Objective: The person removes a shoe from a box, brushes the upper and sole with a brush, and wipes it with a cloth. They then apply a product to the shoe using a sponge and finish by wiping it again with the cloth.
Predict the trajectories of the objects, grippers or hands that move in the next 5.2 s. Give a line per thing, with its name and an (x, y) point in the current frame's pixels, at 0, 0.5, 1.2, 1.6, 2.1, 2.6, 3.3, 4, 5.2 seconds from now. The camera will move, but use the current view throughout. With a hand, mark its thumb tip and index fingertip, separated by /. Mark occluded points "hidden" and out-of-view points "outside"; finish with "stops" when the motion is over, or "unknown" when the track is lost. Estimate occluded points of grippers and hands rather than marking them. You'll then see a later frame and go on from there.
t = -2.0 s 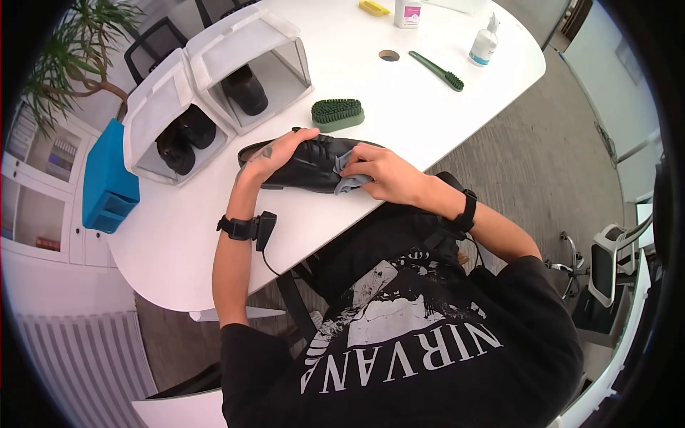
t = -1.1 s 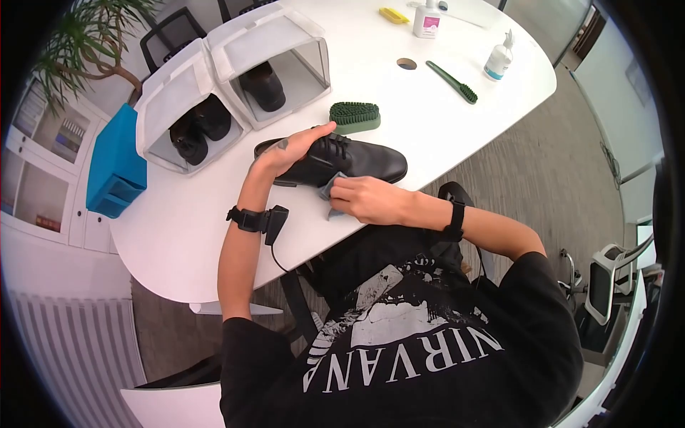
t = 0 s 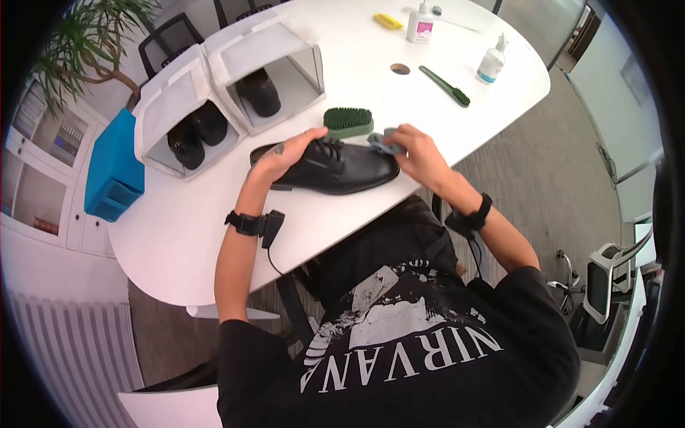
black leather shoe: (326, 167) (327, 167) (330, 183) (326, 183) (326, 181) (331, 188) (327, 181) (321, 170) (320, 171)
blue-grey cloth: (384, 144) (388, 154) (308, 157) (300, 148) (279, 142) (316, 161) (327, 179) (344, 172) (345, 204)
left hand: (323, 128)/(329, 142) (329, 129)/(319, 151) (305, 202)/(308, 192) (311, 200)/(316, 189) (313, 199)/(319, 183) (313, 200)/(312, 190) (311, 201)/(315, 191) (319, 171)/(307, 172) (327, 138)/(307, 151)
right hand: (402, 155)/(388, 143) (402, 168)/(391, 156) (322, 152)/(305, 150) (316, 145)/(299, 144) (290, 138)/(278, 138) (334, 160)/(319, 159) (349, 176)/(330, 177) (368, 172)/(350, 169) (368, 208)/(351, 205)

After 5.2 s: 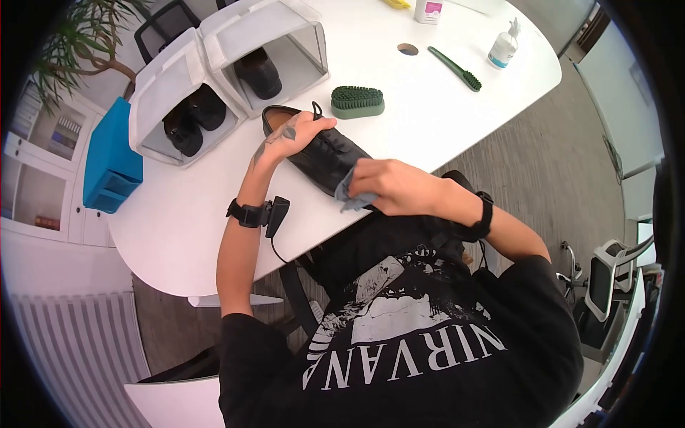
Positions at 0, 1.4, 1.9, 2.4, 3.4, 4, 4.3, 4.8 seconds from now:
blue-grey cloth: (351, 193) (351, 158) (353, 168) (370, 206) (367, 176) (344, 212) (314, 180) (345, 199)
left hand: (332, 121)/(310, 135) (337, 154)/(324, 146) (339, 155)/(327, 145) (337, 150)/(323, 143) (337, 150)/(324, 146) (341, 150)/(321, 145) (339, 150)/(320, 144) (340, 138)/(322, 138)
right hand: (375, 197)/(357, 194) (371, 165)/(351, 157) (374, 176)/(355, 170) (394, 205)/(373, 203) (385, 179)/(368, 171) (368, 218)/(350, 214) (334, 197)/(328, 192) (371, 206)/(357, 200)

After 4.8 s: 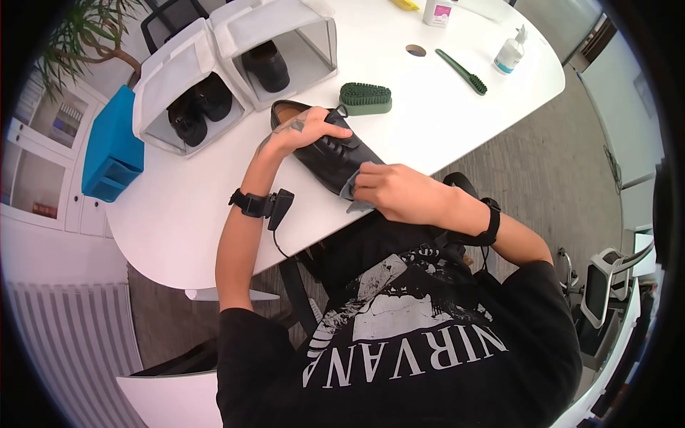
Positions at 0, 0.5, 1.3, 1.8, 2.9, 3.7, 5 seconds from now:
blue-grey cloth: (352, 193) (360, 164) (340, 196) (361, 186) (386, 191) (374, 182) (401, 195)
right hand: (378, 201)/(364, 194) (383, 173)/(363, 166) (365, 203)/(347, 201) (385, 184)/(364, 180) (411, 195)/(389, 192) (399, 190)/(378, 182) (419, 209)/(405, 201)

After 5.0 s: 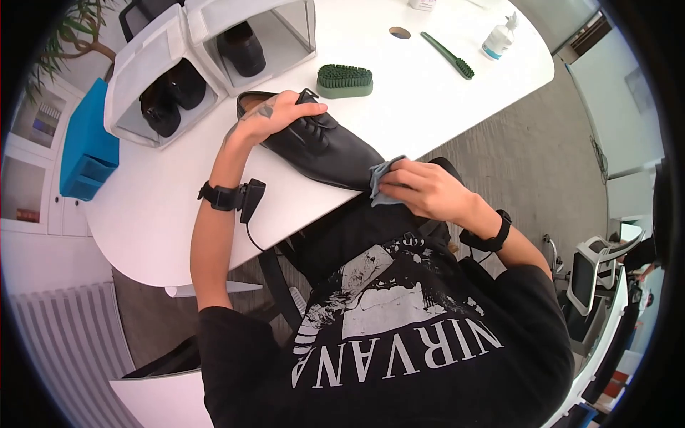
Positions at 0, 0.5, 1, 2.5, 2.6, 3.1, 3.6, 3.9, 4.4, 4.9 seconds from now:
black leather shoe: (316, 147) (316, 142) (316, 139) (314, 139) (312, 139) (314, 142) (334, 115) (324, 128) (334, 135) (336, 136)
blue-grey cloth: (382, 182) (386, 182) (382, 170) (350, 131) (342, 171) (346, 123) (368, 144) (313, 137) (306, 114) (311, 119)
green block scrub brush: (345, 81) (345, 81) (345, 81) (345, 81) (345, 81) (345, 81) (359, 76) (388, 65) stops
left hand: (324, 109)/(297, 120) (324, 105)/(301, 116) (323, 105)/(303, 115) (326, 106)/(306, 122) (322, 106)/(294, 117) (327, 108)/(304, 118) (322, 143)/(329, 127) (313, 152)/(317, 139) (314, 163)/(315, 151) (315, 161)/(313, 151)
right hand: (401, 198)/(386, 188) (398, 200)/(386, 184) (398, 187)/(385, 171) (371, 143)/(352, 131) (368, 174)/(347, 169) (362, 126)/(348, 117) (389, 150)/(360, 134) (337, 131)/(308, 134) (328, 109)/(303, 111) (344, 116)/(314, 121)

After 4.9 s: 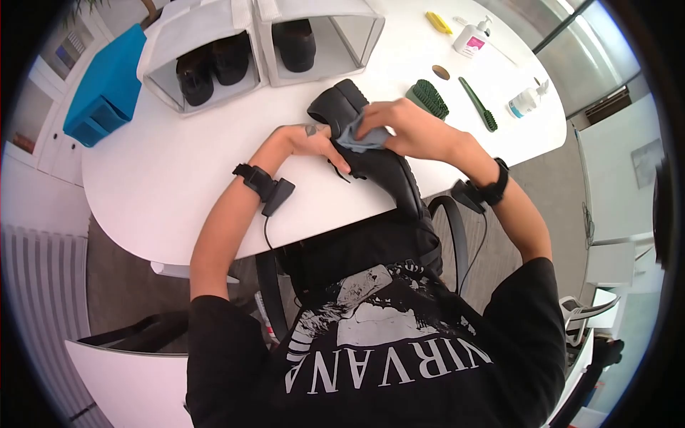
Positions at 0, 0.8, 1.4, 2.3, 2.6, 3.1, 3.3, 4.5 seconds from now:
black leather shoe: (369, 155) (368, 153) (366, 158) (362, 140) (373, 128) (364, 125) (361, 125) (358, 129)
blue-grey cloth: (361, 134) (320, 114) (369, 146) (387, 190) (407, 148) (393, 164) (394, 138) (394, 111)
left hand: (344, 174)/(342, 163) (351, 166)/(355, 150) (341, 174)/(344, 158) (344, 168)/(355, 153) (374, 138)/(374, 132) (379, 114)/(342, 113) (380, 108)/(342, 108) (371, 112)/(335, 111)
right hand: (392, 140)/(363, 137) (343, 110)/(320, 106) (395, 147)/(372, 144) (411, 200)/(403, 196) (425, 160)/(408, 147) (414, 171)/(397, 160) (416, 157)/(399, 143) (410, 128)/(397, 115)

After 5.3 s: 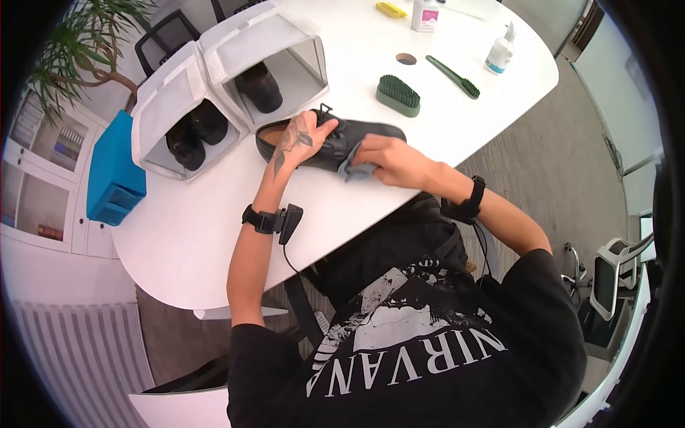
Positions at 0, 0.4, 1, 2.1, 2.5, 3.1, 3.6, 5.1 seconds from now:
blue-grey cloth: (354, 165) (364, 150) (372, 132) (352, 129) (348, 127) (359, 124) (345, 134) (322, 152)
left hand: (338, 123)/(309, 133) (337, 121)/(308, 133) (338, 121)/(307, 132) (337, 121)/(311, 128) (333, 121)/(310, 130) (332, 118)/(308, 135) (328, 144)/(315, 154) (318, 140)/(313, 153)
right hand: (378, 172)/(358, 166) (386, 159)/(366, 148) (394, 143)/(374, 131) (377, 131)/(349, 128) (356, 131)/(343, 131) (368, 136)/(357, 127) (352, 145)/(345, 134) (333, 172)/(324, 163)

